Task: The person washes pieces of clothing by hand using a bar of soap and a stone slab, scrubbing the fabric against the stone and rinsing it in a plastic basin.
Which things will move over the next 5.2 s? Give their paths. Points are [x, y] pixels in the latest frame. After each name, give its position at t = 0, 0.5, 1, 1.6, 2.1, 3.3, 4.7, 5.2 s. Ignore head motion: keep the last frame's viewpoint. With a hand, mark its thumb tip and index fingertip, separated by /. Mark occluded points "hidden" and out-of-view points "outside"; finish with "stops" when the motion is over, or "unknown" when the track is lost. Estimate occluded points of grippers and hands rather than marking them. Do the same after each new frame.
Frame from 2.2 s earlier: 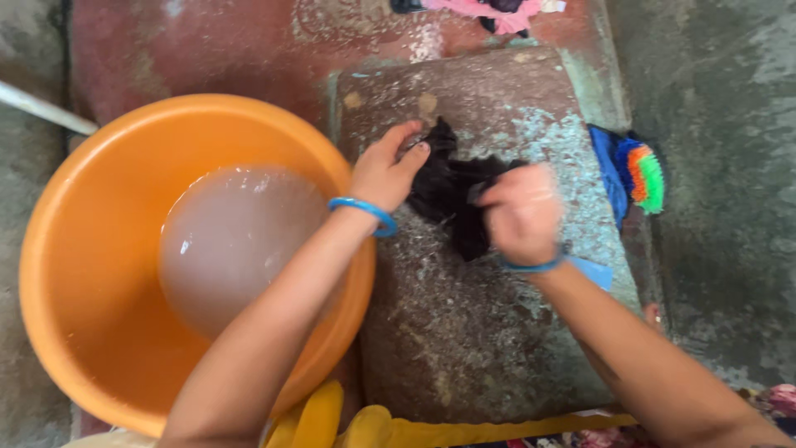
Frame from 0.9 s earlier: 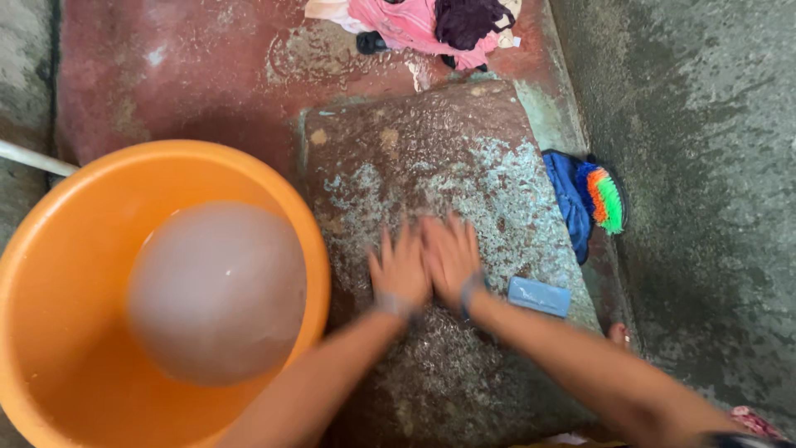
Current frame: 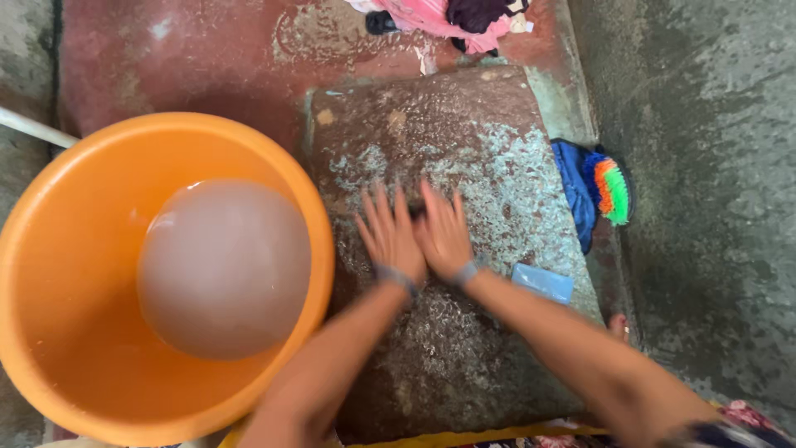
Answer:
dark purple-black garment: [418, 217] hidden hidden [362, 230] [210, 271] [177, 219] [242, 243] [228, 233]
left hand: [421, 222]/[399, 194] [428, 268]/[424, 270] [430, 267]/[424, 263] [326, 208]/[334, 185] [122, 213]/[117, 198] [192, 238]/[181, 222] [256, 278]/[257, 269] [248, 276]/[214, 220]
right hand: [422, 223]/[432, 187] [439, 250]/[431, 259] [439, 250]/[433, 258] [396, 242]/[387, 166] [277, 243]/[254, 239] [98, 260]/[74, 194] [303, 275]/[294, 263] [221, 212]/[218, 202]

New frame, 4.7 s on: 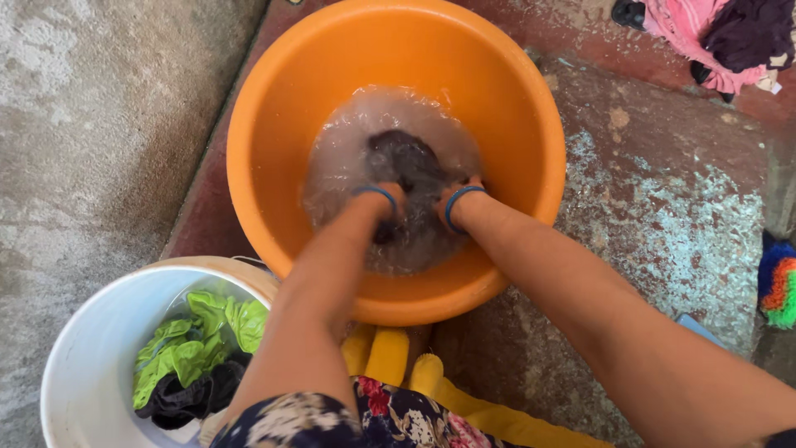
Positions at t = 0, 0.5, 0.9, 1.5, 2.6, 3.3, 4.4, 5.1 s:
dark purple-black garment: [405, 172] [454, 141] [609, 101] [630, 164] [632, 219] [625, 216] outside hidden
black garment: [193, 393] [193, 393] [193, 393] [193, 393] [193, 393] [193, 393] [193, 393] [200, 374]
left hand: [403, 207]/[401, 202] [423, 195]/[412, 137] [588, 117]/[582, 79] [644, 178]/[632, 153] [653, 215]/[637, 216] [650, 212]/[630, 211] outside outside
right hand: [451, 219]/[441, 208] [515, 103]/[509, 95] [609, 165]/[592, 152] [641, 182]/[650, 177] [664, 215]/[631, 225] [647, 215]/[619, 224] outside outside

